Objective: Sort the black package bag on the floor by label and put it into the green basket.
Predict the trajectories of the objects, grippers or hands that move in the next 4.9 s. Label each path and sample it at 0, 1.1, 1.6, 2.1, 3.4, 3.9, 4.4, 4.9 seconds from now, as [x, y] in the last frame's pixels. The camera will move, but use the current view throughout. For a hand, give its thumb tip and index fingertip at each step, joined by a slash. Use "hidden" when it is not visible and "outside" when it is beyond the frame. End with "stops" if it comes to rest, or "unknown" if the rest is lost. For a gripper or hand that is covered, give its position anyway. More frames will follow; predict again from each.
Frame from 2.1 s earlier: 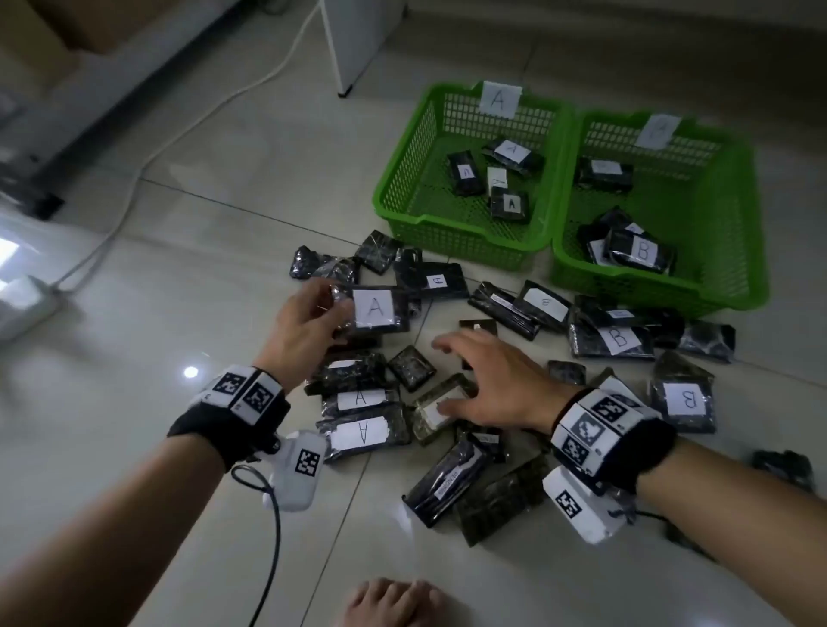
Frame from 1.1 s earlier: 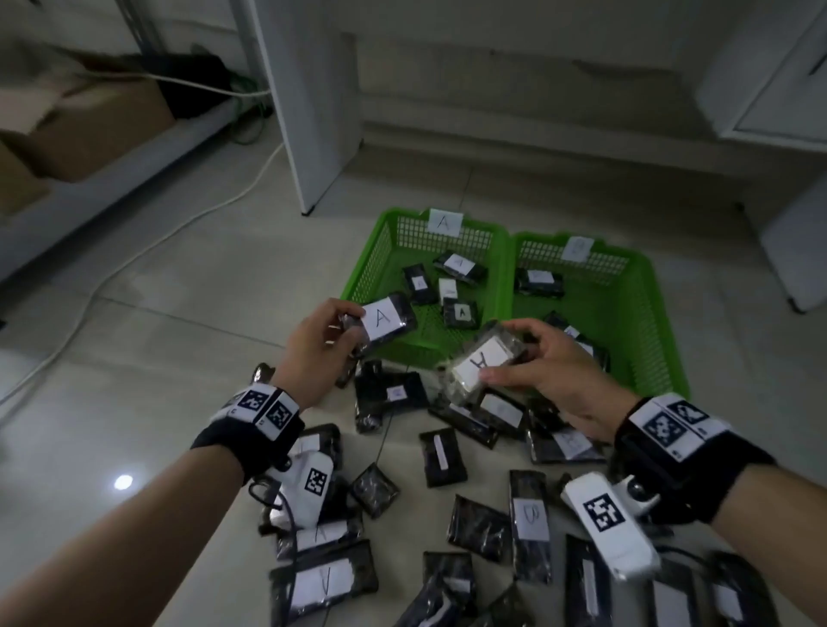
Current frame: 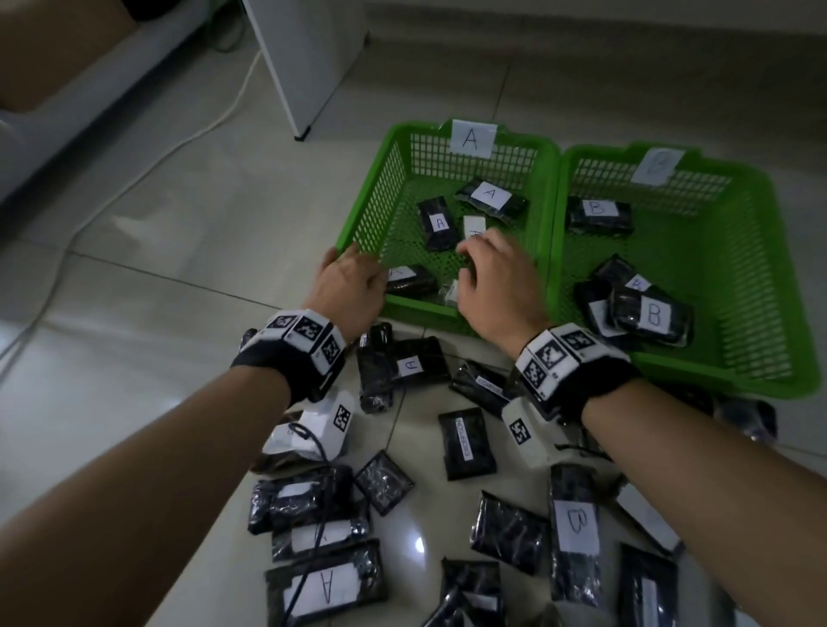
black package with small A label: [408, 365] [471, 257] [454, 276] [447, 295] [463, 302] stops
slim black package labeled A: [376, 371] [388, 360] [335, 318] [398, 269] [390, 268] stops
shiny black package labeled B: [272, 357] [272, 357] hidden hidden [230, 353] [331, 304] [505, 217] [633, 299]
small shiny package labeled A: [339, 327] [339, 327] hidden hidden [366, 359] [451, 312] [494, 296] [496, 297]
left hand: [377, 268]/[385, 280] [387, 394]/[358, 371] [303, 316]/[325, 334] [371, 252]/[365, 261] [207, 358]/[237, 351] [331, 337]/[332, 302] [497, 231]/[504, 200] [628, 322]/[619, 316]
right hand: [460, 270]/[455, 257] [458, 297]/[489, 248] [448, 299]/[471, 285] [458, 292]/[451, 285] [372, 354]/[370, 359] [466, 305]/[467, 290] [542, 284]/[545, 290] [698, 364]/[700, 363]

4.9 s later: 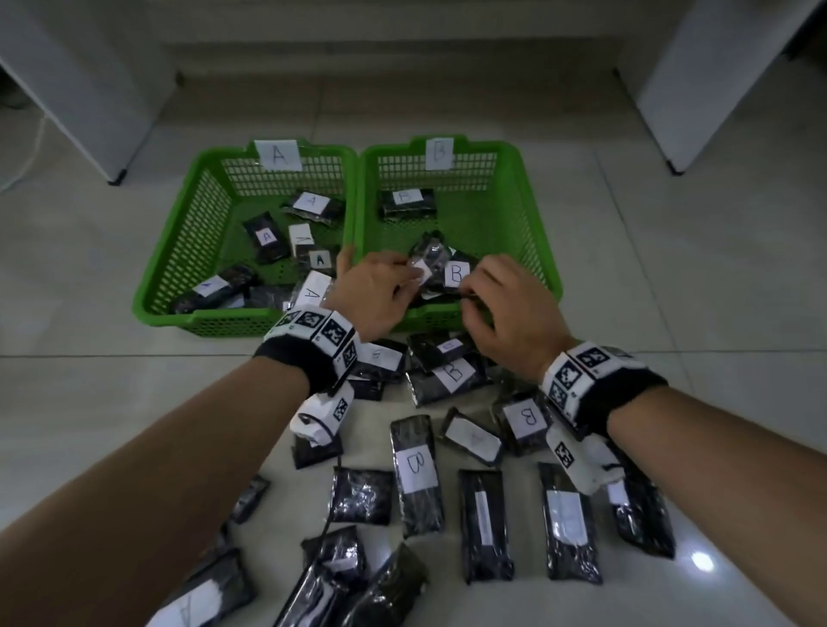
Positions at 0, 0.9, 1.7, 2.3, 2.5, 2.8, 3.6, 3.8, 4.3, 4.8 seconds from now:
shiny black package labeled B: [424, 264] [390, 278] hidden hidden hidden hidden hidden hidden hidden hidden
black package labeled B: [377, 358] [384, 358] [404, 268] [398, 273] stops
black package with small A label: [442, 348] [434, 351] [481, 280] [356, 256] [280, 275] [265, 297] [273, 298] stops
small black package with strip sticker: [317, 450] [317, 450] [317, 450] [317, 450] [317, 450] [317, 450] [261, 400] [222, 379] [196, 325] [196, 277]
long black package with red A: [366, 387] [366, 387] [366, 387] [366, 387] [366, 387] [366, 387] [336, 380] [325, 357] [328, 274] [301, 247]
left hand: [418, 283]/[420, 281] [369, 376]/[378, 339] [384, 272]/[386, 258] [262, 326]/[260, 299] [241, 354]/[241, 300] [231, 389]/[231, 338] [279, 418]/[247, 375] [232, 389]/[204, 362] [180, 352]/[171, 340] [163, 302]/[177, 283]
right hand: [466, 303]/[470, 302] [461, 359]/[469, 356] [486, 304]/[499, 252] [358, 279]/[362, 253] [283, 292]/[291, 280] [272, 287]/[290, 308] [342, 396]/[338, 388] [332, 377]/[312, 365] [320, 295]/[321, 282] [302, 260]/[301, 255]

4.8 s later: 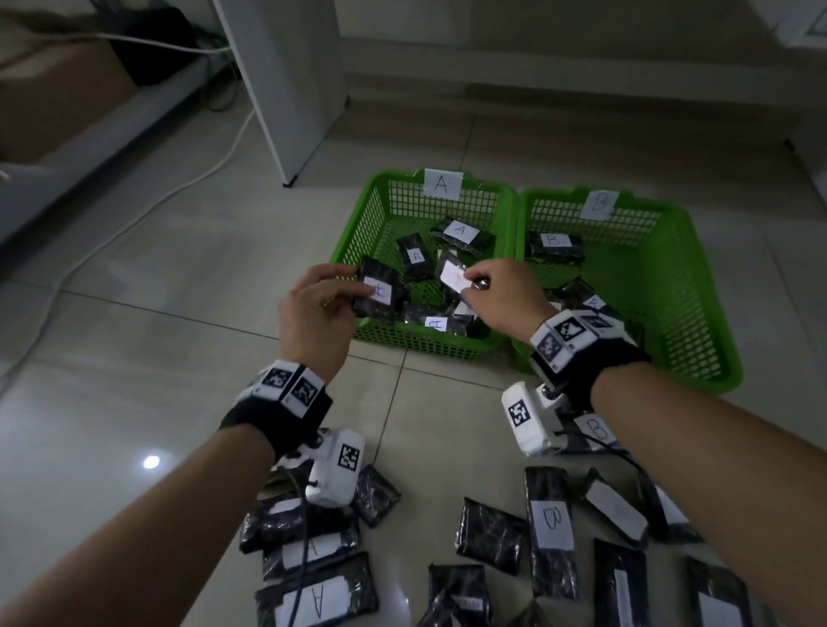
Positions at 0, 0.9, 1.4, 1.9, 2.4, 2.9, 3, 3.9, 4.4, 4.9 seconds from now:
small black package with strip sticker: [379, 288] [400, 290] stops
wide black package labeled B: [281, 458] [281, 458] [301, 432] [362, 349] [655, 304] [672, 317] [658, 319] [651, 336] stops
glossy black package labeled B: [287, 517] [287, 517] [288, 501] [292, 391] [521, 275] [557, 289] [553, 292] [563, 283] stops
narrow black package labeled A: [310, 549] [310, 549] [310, 549] [310, 549] [310, 549] [310, 549] [310, 549] [309, 552] [317, 539] [412, 324]
large black package labeled A: [317, 599] [317, 599] [317, 599] [317, 599] [317, 599] [317, 599] [317, 599] [317, 600] [299, 612] [317, 405]
left hand: [350, 305]/[370, 292] [262, 434]/[281, 432] [262, 520]/[265, 492] [248, 408]/[270, 413] [491, 288]/[514, 278] [568, 324]/[562, 294] [561, 323]/[554, 289] outside/[274, 582] outside/[276, 569] [298, 443]/[282, 391]
right hand: [469, 289]/[465, 283] [339, 459]/[311, 427] [320, 449]/[318, 424] [386, 372]/[389, 335] [660, 331]/[668, 318] [682, 337]/[693, 334] [664, 341]/[677, 343] [346, 575]/[318, 543] [359, 544]/[326, 522] [435, 351]/[431, 314]

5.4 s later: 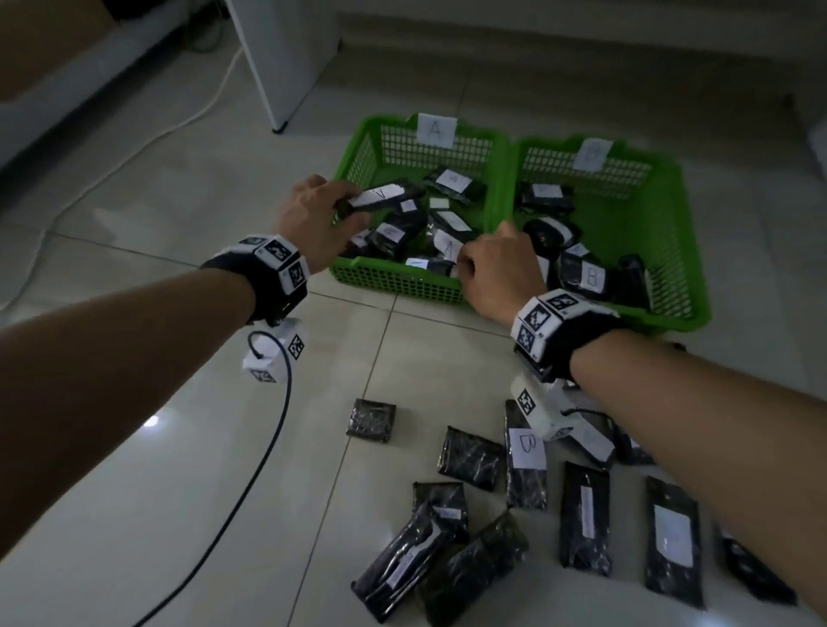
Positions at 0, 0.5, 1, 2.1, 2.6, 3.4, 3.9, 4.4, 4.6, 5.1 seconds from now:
large black package labeled A: [380, 197] [404, 227] [405, 235] hidden hidden hidden hidden hidden hidden hidden
small square black package: [371, 420] [371, 420] [376, 432] [399, 293] [389, 227] hidden hidden hidden hidden hidden
small crinkled black package: [472, 458] [472, 458] [456, 390] [530, 309] [458, 236] [457, 257] stops
long black package labeled B: [526, 454] [526, 454] [526, 454] [526, 454] [526, 454] [526, 465] [515, 442] [518, 265] [551, 222] [568, 273]
wide shiny package labeled B: [571, 370] [571, 370] [571, 370] [571, 370] [571, 370] [571, 370] [559, 374] [599, 316] [661, 265] [643, 295]
left hand: [365, 219]/[356, 198] [394, 254]/[386, 243] [378, 466]/[387, 416] [385, 295]/[394, 271] [386, 235]/[381, 229] [501, 458]/[557, 442] [504, 459]/[518, 412] [524, 293]/[504, 242] [559, 244]/[537, 214] [574, 290]/[567, 272]
right hand: [460, 262]/[464, 267] [453, 421]/[458, 396] [448, 413]/[456, 405] [530, 291]/[521, 282] [460, 253]/[460, 225] [631, 365]/[626, 361] [597, 404]/[574, 361] [609, 353]/[613, 300] [657, 292]/[685, 259] [671, 311]/[678, 296]

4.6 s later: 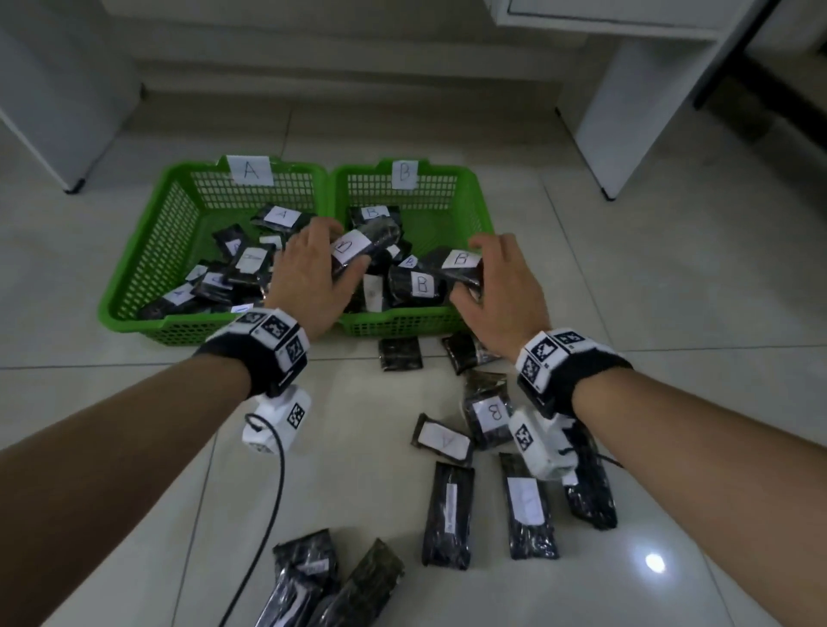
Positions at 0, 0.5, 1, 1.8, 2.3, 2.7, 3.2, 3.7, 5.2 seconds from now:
long black package labeled B: [360, 242] [393, 285] [370, 285] stops
wide shiny package labeled B: [456, 264] [454, 292] [468, 291] stops
small package with large A label: [443, 440] [443, 440] [449, 440] [413, 340] [374, 275] [269, 262] [259, 257] [259, 257] hidden
squarish black package labeled B: [490, 416] [490, 416] [490, 412] [498, 361] [460, 298] [416, 276] [429, 282] stops
small black package: [399, 353] [399, 353] [399, 353] [399, 353] [399, 353] [399, 353] [407, 342] [400, 351] [277, 235]
shiny black package labeled B: [467, 352] [467, 352] [467, 352] [467, 352] [467, 352] [470, 349] [473, 345] [476, 349] [424, 242]
left hand: [365, 262]/[341, 238] [394, 301]/[387, 285] [454, 456]/[456, 408] [407, 363]/[406, 329] [365, 293]/[357, 261] [268, 278]/[252, 260] [407, 379]/[418, 370] [389, 348]/[391, 343] [260, 242]/[274, 224]
right hand: [458, 288]/[472, 255] [475, 301]/[481, 286] [523, 442]/[496, 382] [495, 379]/[507, 342] [464, 310]/[480, 271] [418, 288]/[425, 267] [495, 383]/[490, 364] [462, 381]/[461, 344] [440, 251]/[441, 228]

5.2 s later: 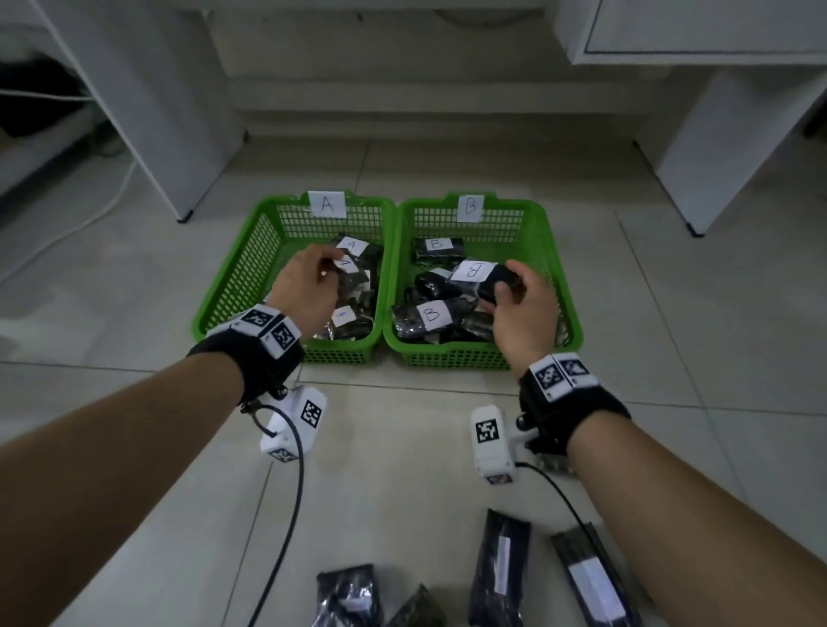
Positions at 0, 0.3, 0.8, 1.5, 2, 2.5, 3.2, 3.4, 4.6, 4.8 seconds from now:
small black package: [344, 265] [325, 283] hidden hidden hidden hidden hidden hidden hidden hidden
shiny black package labeled B: [485, 277] [469, 293] [480, 295] stops
small black package labeled A: [348, 593] [348, 593] [342, 576] [335, 553] [298, 451] [300, 400] [272, 289] hidden hidden hidden
long olive package labeled A: [417, 609] [417, 609] [417, 609] [414, 542] [415, 437] [376, 336] [350, 278] stops
long glossy package with red A: outside outside outside outside outside outside outside outside [393, 519] [386, 506]
flat black package with strip sticker: [500, 568] [500, 568] [500, 568] [500, 568] [500, 568] [500, 568] [500, 568] [500, 568] [483, 548] [462, 519]
left hand: [329, 272]/[342, 256] [332, 309]/[327, 285] [356, 516]/[352, 504] [337, 543]/[322, 531] [287, 414]/[350, 432] [272, 380]/[300, 385] [269, 283]/[266, 273] [281, 295]/[275, 291] [380, 522]/[393, 504] [370, 510]/[384, 487]
right hand: [501, 287]/[503, 264] [479, 304]/[492, 279] [358, 605]/[371, 572] [434, 524]/[426, 545] [436, 462]/[429, 457] [391, 358]/[389, 323] [340, 306]/[367, 296] [337, 316]/[352, 297] [460, 539]/[467, 497] [472, 513]/[462, 481]

